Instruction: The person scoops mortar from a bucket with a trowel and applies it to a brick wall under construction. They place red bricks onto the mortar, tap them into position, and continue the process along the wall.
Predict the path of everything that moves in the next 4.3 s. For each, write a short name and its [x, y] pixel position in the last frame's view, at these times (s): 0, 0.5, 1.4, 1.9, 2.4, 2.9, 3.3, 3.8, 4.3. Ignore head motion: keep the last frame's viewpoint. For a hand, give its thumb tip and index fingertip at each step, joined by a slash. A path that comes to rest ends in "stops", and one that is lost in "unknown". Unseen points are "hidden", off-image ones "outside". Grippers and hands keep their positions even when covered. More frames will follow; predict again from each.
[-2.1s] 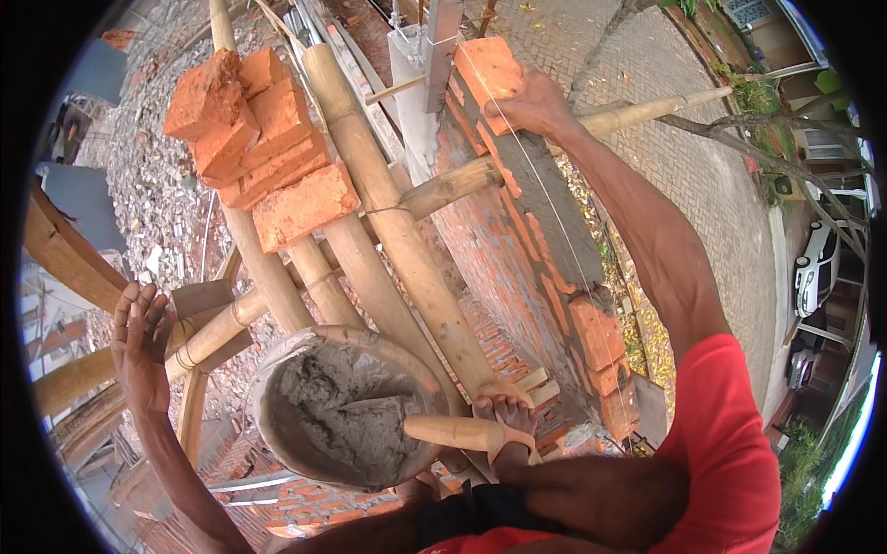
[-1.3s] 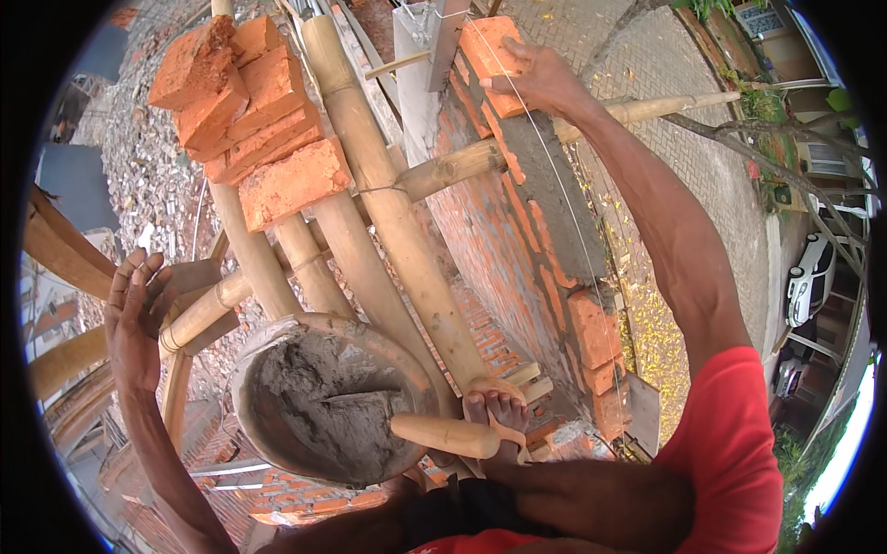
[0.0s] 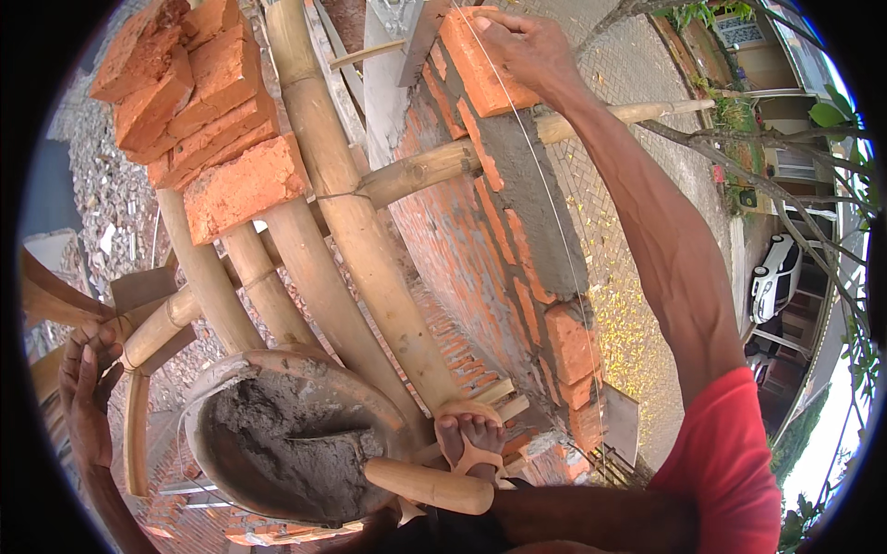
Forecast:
left hand: [85, 348]/[96, 328] [87, 415]/[92, 397] [123, 452]/[122, 434] [132, 454]/[129, 434] [135, 473]/[131, 454] [130, 455]/[119, 417] [134, 440]/[127, 405] [136, 364]/[125, 317] [192, 209]/[193, 208]
right hand: [471, 35]/[486, 16] [448, 9]/[453, 20] [446, 8]/[444, 5] [452, 13]/[442, 7] [456, 67]/[469, 25] [448, 68]/[451, 22] [451, 68]/[452, 24] [490, 49]/[488, 36] [276, 221]/[270, 139]

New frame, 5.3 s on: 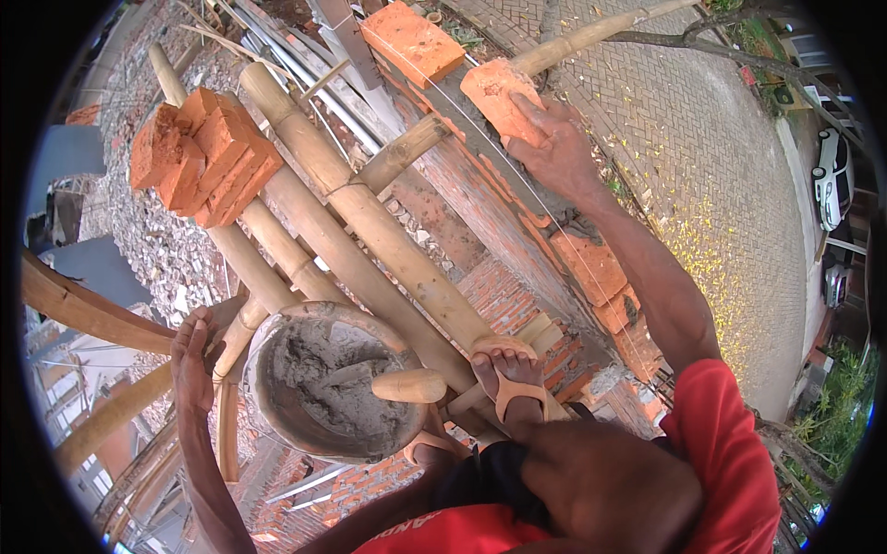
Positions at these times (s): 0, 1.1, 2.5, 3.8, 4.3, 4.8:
red brick: [504, 101] [485, 116] [492, 122] stops
trowel with wooden handle: [377, 379] [377, 379] [377, 379] [405, 366] [437, 394] [431, 397]
left hand: [199, 324]/[204, 310] [208, 375]/[210, 362] [177, 258]/[169, 241] [256, 362]/[286, 348] [260, 367]/[290, 348] [254, 364]/[279, 346]
right hand: [510, 140]/[514, 97] [488, 176]/[476, 115] [544, 123]/[539, 78] [483, 375]/[436, 359] [470, 414]/[478, 397] [455, 414]/[464, 380]

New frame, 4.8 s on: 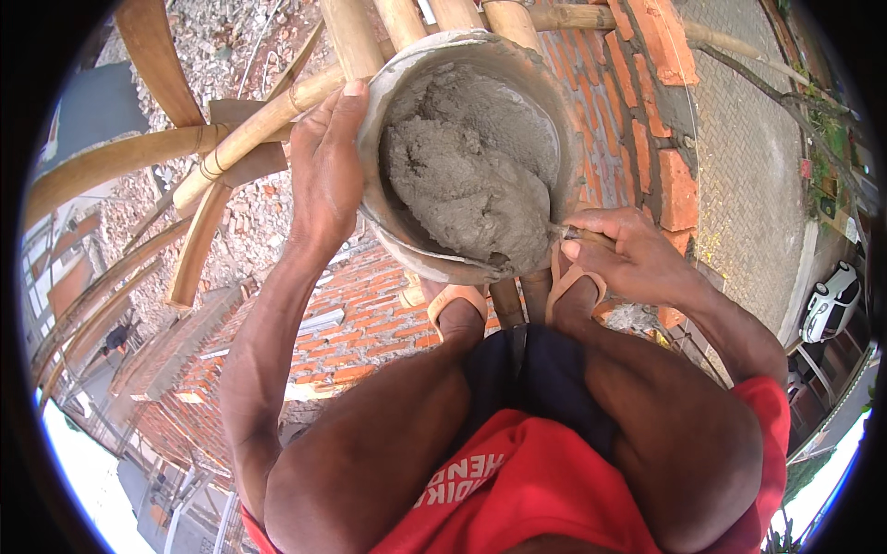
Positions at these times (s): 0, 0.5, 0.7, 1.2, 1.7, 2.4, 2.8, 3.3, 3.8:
trowel with wooden handle: [541, 224] [633, 219] [695, 226] [698, 214] [700, 218] [751, 204] [754, 199] [705, 253] [760, 217]
left hand: [355, 84]/[382, 93] [354, 48]/[334, 11] [623, 43]/[591, 54] [650, 116]/[643, 118] [668, 121]/[648, 124] [660, 124]/[648, 124] [667, 127]/[650, 123] [672, 130]/[651, 127] unknown
right hand: [568, 251]/[566, 227] [662, 265]/[636, 248] [710, 259]/[692, 254] [690, 246]/[705, 233] [717, 243]/[709, 261] [753, 254]/[752, 228] [769, 202]/[765, 193] [724, 279]/[712, 276] [751, 266]/[764, 253]

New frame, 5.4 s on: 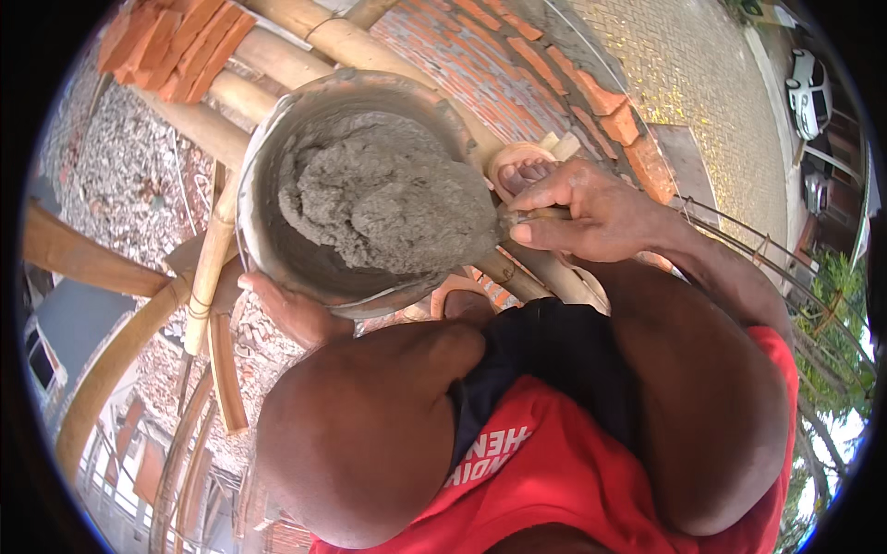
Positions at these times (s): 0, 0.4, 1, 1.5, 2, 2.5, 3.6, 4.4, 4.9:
trowel with wooden handle: [488, 222] [630, 179] [697, 166] [702, 131] [702, 119] [711, 158] [681, 137] [741, 194] [686, 170]
mortar bucket: [363, 191] [319, 215] [283, 233] [362, 192] stops
left hand: [252, 262]/[274, 223] [243, 288]/[240, 271] [203, 318]/[189, 310] [549, 76]/[519, 94] [585, 106]/[578, 115] [610, 121]/[595, 128] [627, 124]/[619, 125] [592, 96]/[600, 119] [584, 86]/[579, 101]
right hand: [526, 240]/[529, 235] [647, 201]/[631, 201] [690, 189]/[694, 183] [719, 160]/[714, 144] [724, 148]/[718, 135] [733, 180]/[732, 179] [701, 144]/[703, 160] [748, 232]/[756, 228] [708, 196]/[703, 178]

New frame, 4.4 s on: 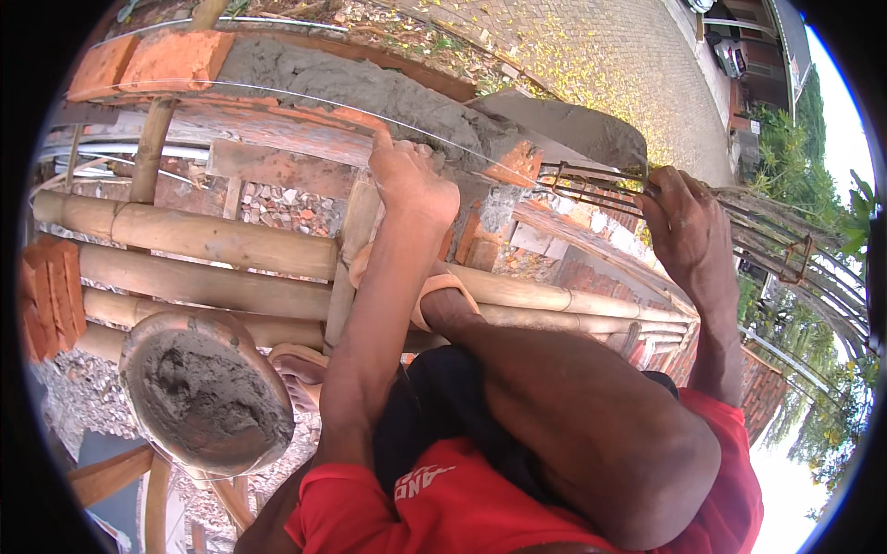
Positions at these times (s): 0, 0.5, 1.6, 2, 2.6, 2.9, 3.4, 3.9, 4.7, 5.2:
trowel with wooden handle: [621, 150] [530, 153] [396, 64] [370, 64] [545, 118] [466, 208] [405, 175] [378, 143] [541, 202] [221, 345]
left hand: [375, 125]/[414, 132] [356, 124]/[379, 128] [288, 112]/[306, 96] [281, 109]/[300, 95] [263, 110]/[271, 103] [90, 213]/[103, 176] unknown
right hand: [647, 199]/[659, 189] [573, 174]/[559, 151] [426, 53]/[460, 65] [397, 46]/[433, 51] [584, 122]/[607, 135] [453, 226]/[478, 217] [393, 192]/[415, 189] [375, 172]/[390, 166] [534, 236]/[531, 233] [309, 348]/[266, 313]

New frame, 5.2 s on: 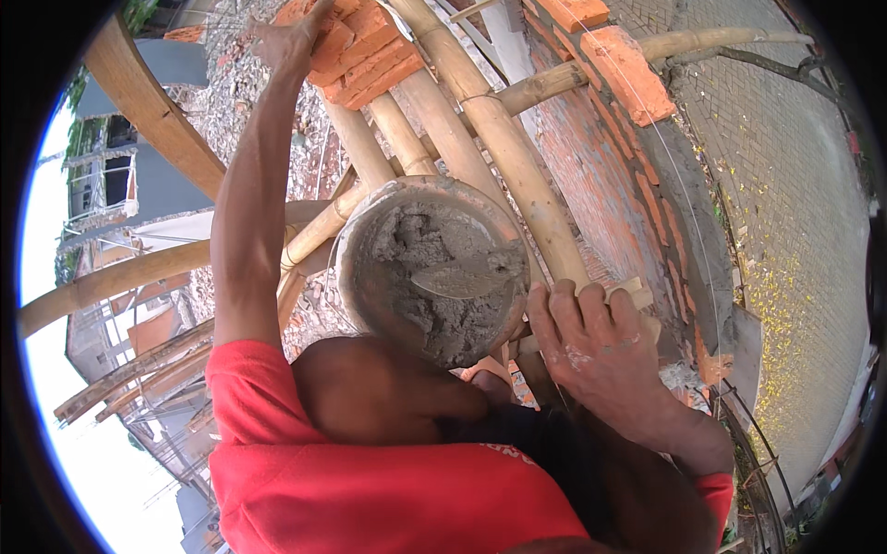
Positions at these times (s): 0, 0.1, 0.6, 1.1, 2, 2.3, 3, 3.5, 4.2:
trowel with wooden handle: [502, 271] [494, 276] [492, 280] [492, 280] [492, 282] [494, 281] [508, 297] stops
broken red brick piece: [298, 14] [313, 18] [329, 76] [413, 134] stops
short red brick piece: [331, 48] hidden hidden hidden [390, 93] [383, 98] stops
red brick: [360, 32] [360, 32] [360, 32] [360, 32] [360, 32] [360, 39] [451, 40] [717, 165] [669, 159]
left hand: [341, 4]/[276, 7] [354, 15]/[285, 8] [365, 112]/[311, 74] [391, 92]/[364, 38] [381, 75]/[358, 53] [366, 51]/[328, 25] [470, 48]/[435, 45] outside [367, 69]/[340, 55]
right hand: [557, 344]/[566, 298] [533, 342]/[534, 293] [544, 340]/[523, 299] [541, 339]/[525, 302] [542, 342]/[529, 302] [541, 348]/[523, 302] [623, 175]/[657, 110] [701, 196]/[722, 148] [662, 198]/[665, 152]

